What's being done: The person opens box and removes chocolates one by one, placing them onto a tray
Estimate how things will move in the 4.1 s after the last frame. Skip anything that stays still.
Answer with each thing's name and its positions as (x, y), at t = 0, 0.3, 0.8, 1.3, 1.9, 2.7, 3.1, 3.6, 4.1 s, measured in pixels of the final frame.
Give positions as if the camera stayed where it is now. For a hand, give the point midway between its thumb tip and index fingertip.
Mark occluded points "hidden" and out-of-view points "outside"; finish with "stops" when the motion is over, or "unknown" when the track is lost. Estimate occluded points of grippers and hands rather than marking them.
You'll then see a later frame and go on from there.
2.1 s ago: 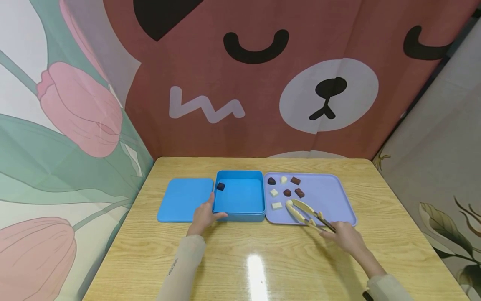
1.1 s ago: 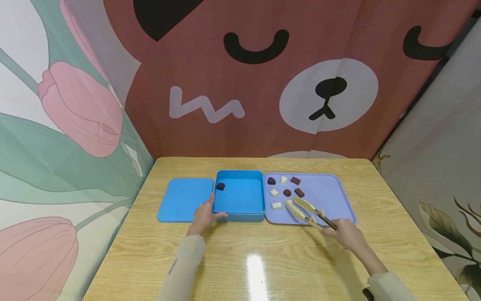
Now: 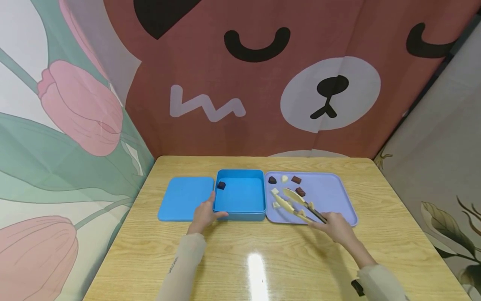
metal tongs with cream tips: (307, 208) (305, 206) (301, 204) (297, 201) (289, 199) (284, 196) (283, 195) (276, 192) (269, 191)
right hand: (318, 226) (313, 224) (309, 223) (303, 219) (298, 219) (288, 216) (287, 213) (282, 211) (275, 210)

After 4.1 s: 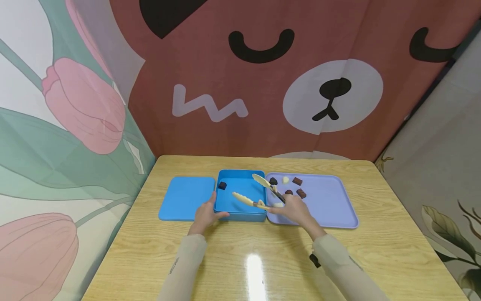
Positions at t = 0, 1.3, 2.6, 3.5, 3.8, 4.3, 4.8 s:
metal tongs with cream tips: (271, 192) (259, 189) (247, 189) stops
right hand: (277, 211) (264, 200) (254, 196) (253, 198) stops

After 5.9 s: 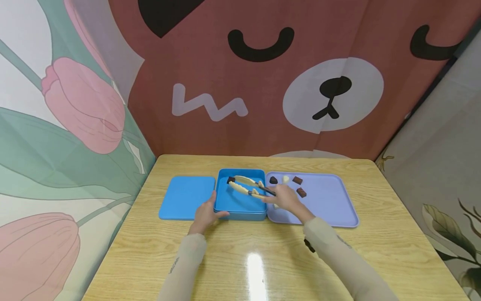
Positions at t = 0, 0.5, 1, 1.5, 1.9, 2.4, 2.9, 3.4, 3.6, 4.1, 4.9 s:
metal tongs with cream tips: (258, 187) (264, 187) (271, 188) (276, 189) (280, 190) (286, 192) (290, 194) (295, 195) (298, 196) (303, 200) (314, 205)
dark square chocolate: (231, 180) (235, 178) (240, 178) (246, 179) (249, 178) (254, 178) (258, 179) (263, 180) (266, 181) (271, 183) (282, 186)
right hand: (265, 195) (270, 194) (278, 197) (284, 202) (288, 200) (293, 202) (298, 204) (304, 206) (307, 207) (311, 210) (323, 216)

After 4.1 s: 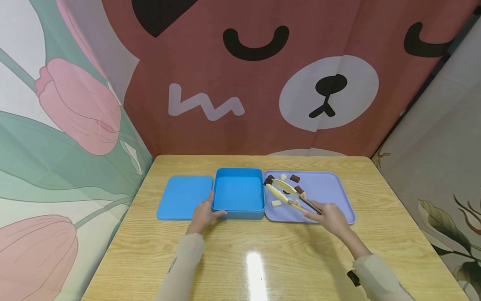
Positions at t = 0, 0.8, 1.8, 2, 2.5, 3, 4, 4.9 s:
metal tongs with cream tips: (301, 198) (311, 203) (322, 210) (324, 212) (327, 215) (330, 217) stops
dark square chocolate: (268, 181) (279, 185) (289, 190) (292, 191) (296, 195) (298, 197) (301, 199) (302, 200)
right hand: (309, 208) (320, 213) (331, 220) (333, 221) (337, 225) (339, 227) stops

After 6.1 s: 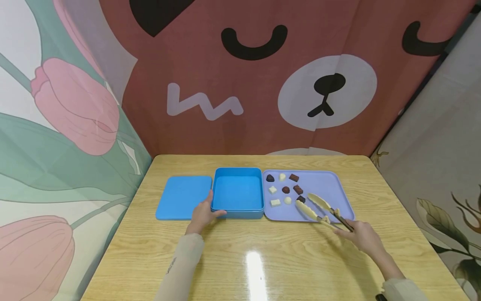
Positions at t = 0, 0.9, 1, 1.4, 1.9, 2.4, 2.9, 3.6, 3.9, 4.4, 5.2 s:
metal tongs with cream tips: (333, 214) (336, 211) (336, 211) (335, 210) (332, 211) (328, 212) (324, 214) (319, 220) (317, 221) (314, 225) (313, 232)
right hand: (342, 225) (342, 223) (342, 222) (341, 223) (339, 223) (337, 225) (334, 228) (331, 233) (331, 235) (328, 238) (330, 244)

